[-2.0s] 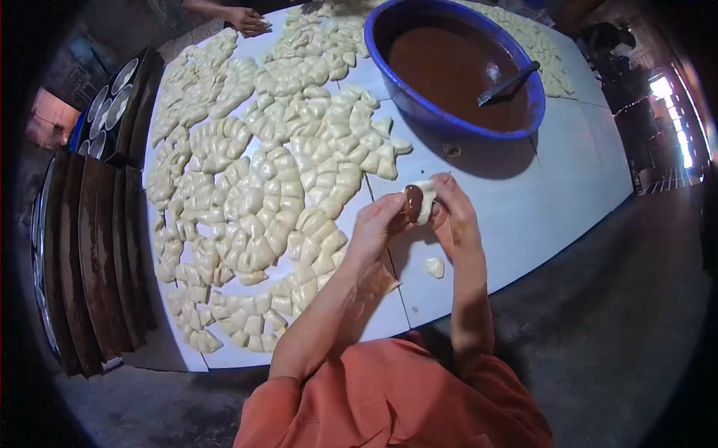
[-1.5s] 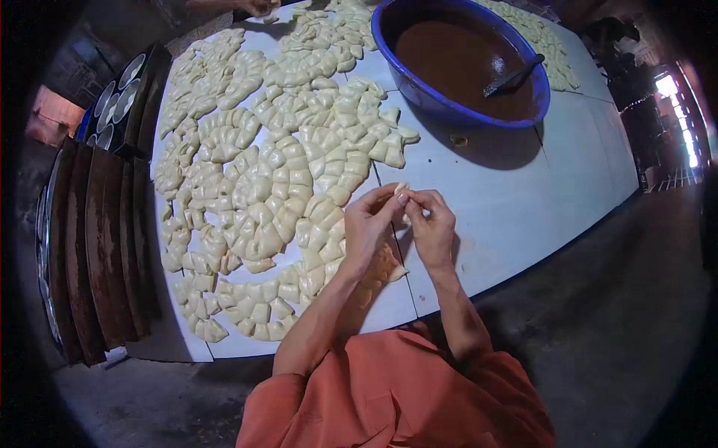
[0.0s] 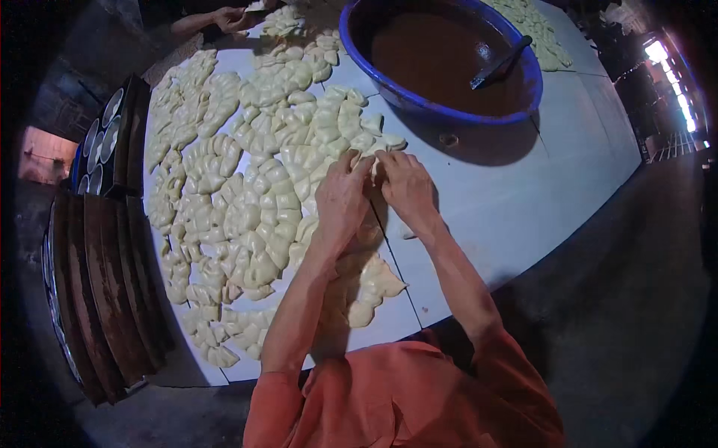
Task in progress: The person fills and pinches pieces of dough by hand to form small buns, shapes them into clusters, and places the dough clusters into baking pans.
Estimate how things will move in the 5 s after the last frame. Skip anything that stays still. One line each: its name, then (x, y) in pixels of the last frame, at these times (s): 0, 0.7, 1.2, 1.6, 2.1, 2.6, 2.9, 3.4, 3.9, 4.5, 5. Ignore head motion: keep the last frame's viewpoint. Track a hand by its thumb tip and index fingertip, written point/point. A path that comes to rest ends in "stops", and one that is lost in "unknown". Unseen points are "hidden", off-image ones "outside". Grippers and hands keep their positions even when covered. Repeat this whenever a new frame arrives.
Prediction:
filled dough bun: (376, 166) (406, 169) (412, 170) (434, 211) (423, 215) (421, 210) (461, 87) (438, 98) (433, 176) (401, 198) (411, 204)
left hand: (368, 179)/(370, 157) (382, 168)/(394, 143) (388, 172)/(399, 157) (390, 166)/(396, 161) (419, 209)/(413, 196) (446, 213)/(412, 159) (411, 196)/(393, 166) (406, 197)/(404, 186) (411, 170)/(432, 172) (396, 194)/(391, 180) (405, 206)/(404, 195)
right hand: (386, 169)/(386, 152) (398, 166)/(407, 157) (404, 170)/(413, 164) (427, 211)/(426, 206) (423, 209)/(421, 196) (433, 197)/(430, 183) (457, 71)/(456, 73) (438, 95)/(439, 92) (448, 152)/(443, 147) (404, 200)/(404, 191) (410, 212)/(413, 199)

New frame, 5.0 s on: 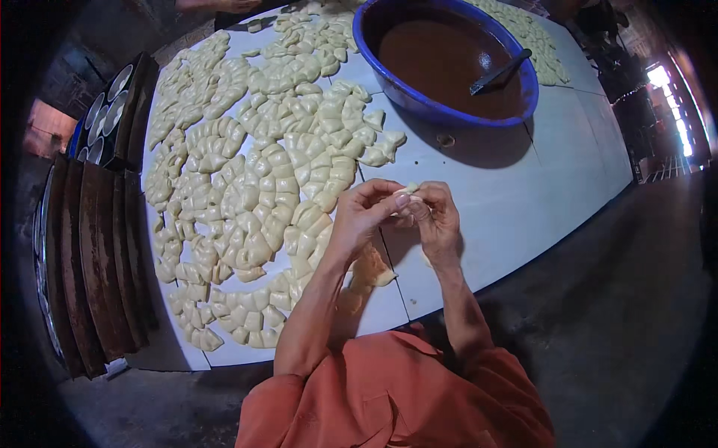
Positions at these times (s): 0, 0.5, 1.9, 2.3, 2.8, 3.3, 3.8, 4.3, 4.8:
filled dough bun: hidden (376, 157) (449, 154) (439, 196) (439, 196) (460, 94) (457, 99) (415, 182) (402, 202)
left hand: (403, 195)/(403, 186) (408, 200)/(407, 198) (394, 157)/(395, 146) (428, 190)/(418, 180) (442, 197)/(432, 164) (390, 179)/(396, 165) (410, 177)/(412, 171) (392, 178)/(397, 175) (399, 184)/(398, 180)
right hand: (407, 203)/(410, 191) (406, 195)/(415, 191) (438, 152)/(436, 149) (442, 191)/(441, 179) (426, 197)/(430, 188) (460, 80)/(457, 81) (444, 84)/(444, 90) (428, 175)/(429, 159) (400, 196)/(400, 191)

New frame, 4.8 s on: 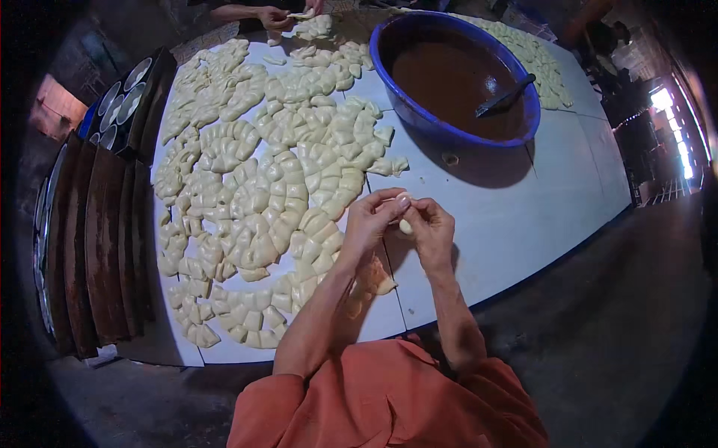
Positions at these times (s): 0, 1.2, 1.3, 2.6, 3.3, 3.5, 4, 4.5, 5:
filled dough bun: (405, 214) (399, 239) (400, 247) (421, 241) stops
filled dough bun: hidden hidden hidden (381, 281) (381, 281) (381, 281) (385, 283) (404, 288) (433, 272)
left hand: (403, 197)/(402, 193) (406, 236)/(406, 231) (400, 236)/(401, 234) (337, 246)/(329, 231) (323, 269)/(318, 258) (343, 270)/(342, 258) (366, 273)/(374, 261) (386, 284)/(391, 278) (408, 306)/(409, 261)
right hand: (404, 208)/(404, 204) (406, 224)/(414, 227) (405, 240)/(410, 236) (422, 290)/(424, 283) (371, 234)/(374, 224) (382, 285)/(392, 274) (396, 275)/(395, 267) (395, 286)/(401, 279) (439, 279)/(438, 257)

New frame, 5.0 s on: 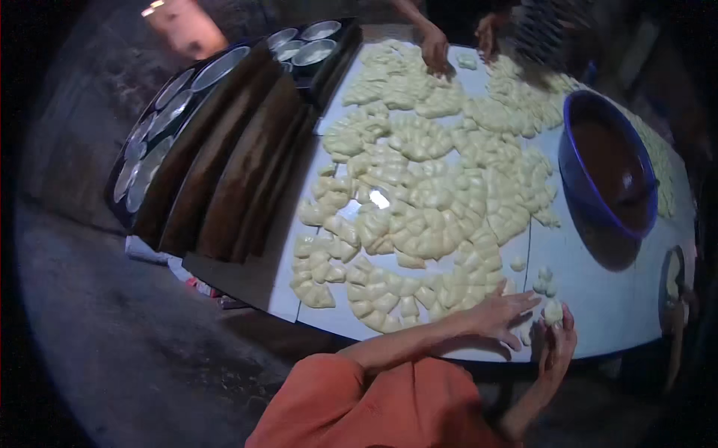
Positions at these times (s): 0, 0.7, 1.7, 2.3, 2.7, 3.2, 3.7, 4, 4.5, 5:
filled dough bun: (553, 312) (566, 293) (598, 185) (517, 249) (499, 252) (499, 270) (491, 285) (542, 267) (526, 272) (531, 270)
left hand: (516, 337)/(533, 298) (574, 304)/(580, 261) (518, 256)/(519, 250) (504, 242)/(507, 240) (499, 246)/(499, 241) (496, 263)/(502, 254) (493, 268)/(494, 272) (512, 255)/(511, 249) (521, 271)/(523, 257) (526, 271)/(534, 254)
right hand: (558, 319)/(558, 302) (570, 291)/(571, 274) (596, 177)/(595, 181) (516, 256)/(524, 237) (498, 256)/(498, 250) (500, 265)/(509, 257) (499, 286)/(509, 269) (543, 268)/(545, 255) (551, 283)/(554, 256) (539, 285)/(546, 264)

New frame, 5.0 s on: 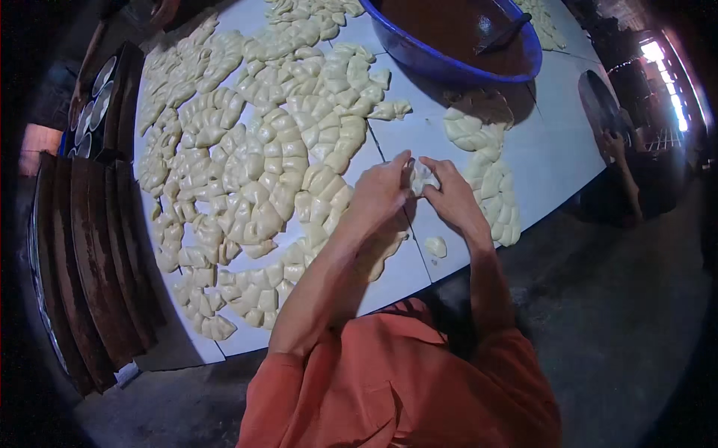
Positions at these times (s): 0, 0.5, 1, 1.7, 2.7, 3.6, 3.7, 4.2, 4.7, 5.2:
filled dough bun: (393, 110) (393, 110) (393, 110) (395, 107) (450, 120) (413, 156) (414, 162) (439, 149) (432, 159) (477, 81)
small dough lump: (374, 185) (373, 186) (404, 243) (412, 227) stops
left hand: (401, 181)/(401, 158) (349, 202)/(342, 187) (364, 221)/(361, 205) (351, 200)/(343, 187) (425, 149)/(412, 126) (398, 169)/(391, 156) (391, 167)/(393, 158) (406, 172)/(393, 133) (431, 158)/(411, 119) (445, 152)/(417, 117)
right hand: (428, 187)/(425, 160) (378, 182)/(373, 174) (408, 243)/(408, 231) (395, 110)/(395, 95) (461, 137)/(454, 102) (408, 153)/(401, 143) (412, 159)/(404, 152) (446, 152)/(436, 137) (423, 161)/(428, 146) (493, 67)/(489, 66)

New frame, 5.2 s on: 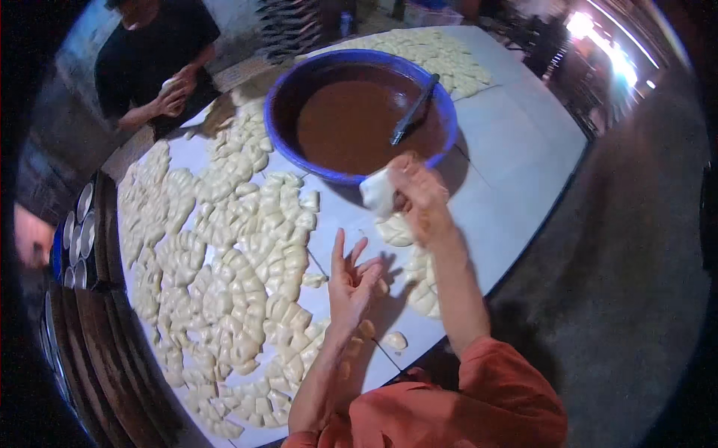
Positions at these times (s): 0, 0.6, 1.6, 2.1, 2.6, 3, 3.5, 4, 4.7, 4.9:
filled dough bun: (379, 192) (358, 165) (345, 276) (353, 298) (364, 340) (363, 310) stops
small dough lump: (366, 329) (366, 329) (366, 329) (366, 329) (366, 329) (366, 329) (366, 329) (402, 311) (375, 330) (380, 341)
left hand: (374, 260)/(345, 232) (346, 270)/(342, 257) (344, 276)/(342, 268) (351, 297)/(353, 286) (370, 342)/(373, 331) (339, 305)/(339, 298) (349, 305)/(347, 298) (338, 328)/(333, 320) (373, 325)/(374, 320) (375, 342)/(372, 333)
right hand: (392, 170)/(391, 167) (354, 165)/(357, 160) (354, 280)/(351, 269) (359, 305)/(353, 293) (368, 330)/(375, 321) (368, 318)/(373, 307) (377, 310)/(379, 305) (403, 306)/(397, 299) (383, 343)/(390, 322) (390, 341)/(392, 335)

